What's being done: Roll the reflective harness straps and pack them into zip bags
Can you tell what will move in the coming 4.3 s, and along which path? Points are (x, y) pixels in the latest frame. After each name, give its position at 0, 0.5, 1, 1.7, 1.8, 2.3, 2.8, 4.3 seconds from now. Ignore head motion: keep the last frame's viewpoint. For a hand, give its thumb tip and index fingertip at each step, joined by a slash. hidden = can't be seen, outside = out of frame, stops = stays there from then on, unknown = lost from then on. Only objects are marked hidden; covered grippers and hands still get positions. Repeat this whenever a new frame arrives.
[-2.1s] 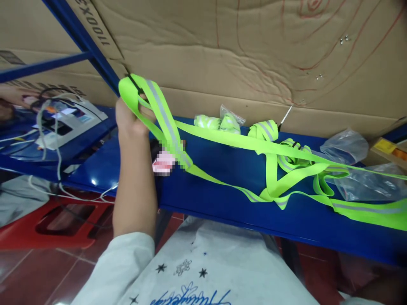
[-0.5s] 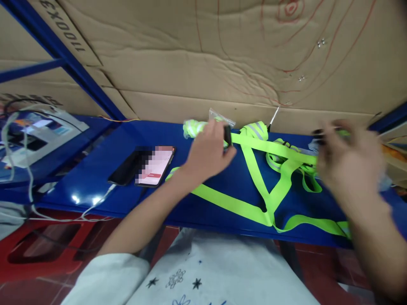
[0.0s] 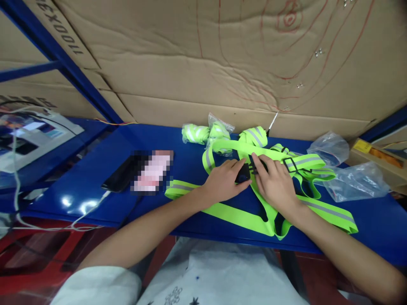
neon green reflective harness with black buckle: (261, 191) (261, 189) (256, 188) (253, 190) (254, 192) (261, 195) (266, 198) (261, 200)
left hand: (250, 181)/(245, 160) (247, 180)/(245, 157) (242, 178)/(246, 155) (242, 185)/(256, 165) (243, 187)/(257, 156) (251, 188)/(252, 146) (265, 201)/(265, 185) (266, 190)/(265, 175)
right hand: (258, 173)/(254, 155) (252, 179)/(249, 157) (244, 187)/(238, 169) (246, 184)/(241, 168) (248, 183)/(253, 159) (253, 187)/(249, 185) (285, 165)/(274, 181) (265, 173)/(252, 177)

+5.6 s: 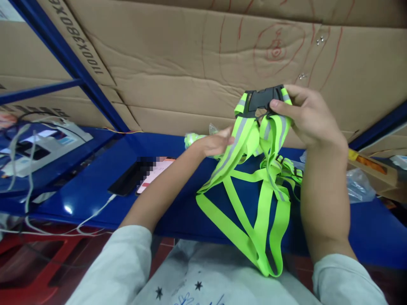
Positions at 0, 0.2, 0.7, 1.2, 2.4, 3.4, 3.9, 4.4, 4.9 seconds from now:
neon green reflective harness with black buckle: (256, 157) (247, 157) (239, 160) (237, 167) (246, 205) (247, 204) (245, 205) (260, 186) (258, 183)
left hand: (242, 144)/(255, 131) (244, 114)/(243, 112) (236, 112)/(237, 117) (245, 136)/(242, 133) (253, 172)/(256, 186) (252, 170)/(258, 177) (257, 185)/(260, 177) (259, 195)/(273, 195) (263, 198)/(261, 181)
right hand: (265, 103)/(264, 101) (250, 103)/(250, 100) (240, 114)/(238, 116) unknown

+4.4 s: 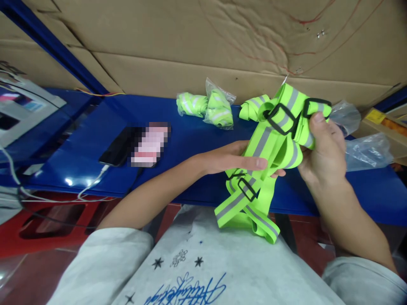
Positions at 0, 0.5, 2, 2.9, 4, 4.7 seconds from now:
neon green reflective harness with black buckle: (270, 152) (266, 150) (269, 145) (257, 156) (261, 146) (268, 138)
left hand: (273, 162)/(285, 163) (271, 167)/(269, 148) (272, 158)/(272, 142) (267, 144)/(272, 147) (262, 147)/(260, 138) (266, 152)/(264, 151)
right hand: (312, 111)/(298, 114) (298, 111)/(293, 113) (295, 135)/(298, 123) (271, 151)/(268, 130) (277, 152)/(276, 137) unknown

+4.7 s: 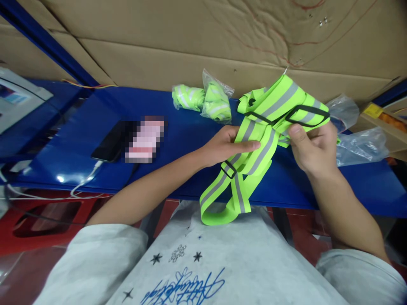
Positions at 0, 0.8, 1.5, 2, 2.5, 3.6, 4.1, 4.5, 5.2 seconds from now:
neon green reflective harness with black buckle: (267, 131) (253, 145) (267, 137) (284, 128) (299, 122) (261, 148) (264, 139) (259, 143) (263, 141)
left hand: (265, 145)/(263, 145) (263, 148)/(263, 133) (265, 173)/(269, 161) (258, 160)/(256, 155) (242, 172)/(262, 107) (265, 168)/(267, 152) (266, 157)/(263, 145) (262, 167)/(264, 159) (259, 163)/(267, 145)

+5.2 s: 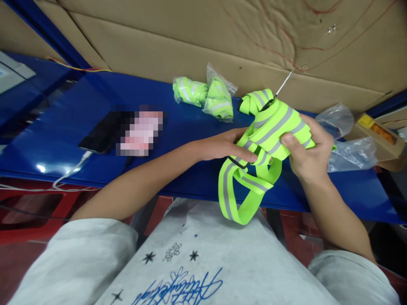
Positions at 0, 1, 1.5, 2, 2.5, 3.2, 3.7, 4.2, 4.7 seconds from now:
neon green reflective harness with black buckle: (267, 142) (268, 139) (273, 149) (268, 148) (261, 141) (261, 136) (263, 150) (259, 148) (256, 153)
left hand: (263, 164)/(269, 147) (272, 140)/(272, 116) (264, 151)/(296, 125) (266, 169)/(280, 137) (263, 157)/(265, 110) (264, 150)/(264, 107) (258, 171)/(272, 120) (250, 171)/(273, 125) (251, 169)/(273, 134)
right hand: (279, 135)/(288, 116) (261, 153)/(246, 134) (255, 166)/(243, 155) (259, 154)/(251, 140) (250, 164)/(242, 145) (242, 155)/(242, 156) (296, 120)/(278, 118) (284, 132)/(270, 119) (255, 154)/(247, 148)

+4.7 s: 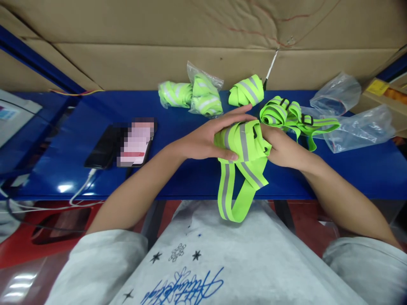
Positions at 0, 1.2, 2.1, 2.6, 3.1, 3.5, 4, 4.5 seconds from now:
neon green reflective harness with black buckle: (244, 146) (250, 138) (246, 152) (242, 124) (245, 124) (250, 127) (245, 126) (242, 124)
left hand: (239, 164)/(258, 123) (246, 137)/(267, 124) (242, 173)/(259, 129) (235, 132)/(246, 112) (238, 132)/(249, 111) (242, 140)/(259, 112) (248, 146)/(234, 94) (244, 147)/(238, 108)

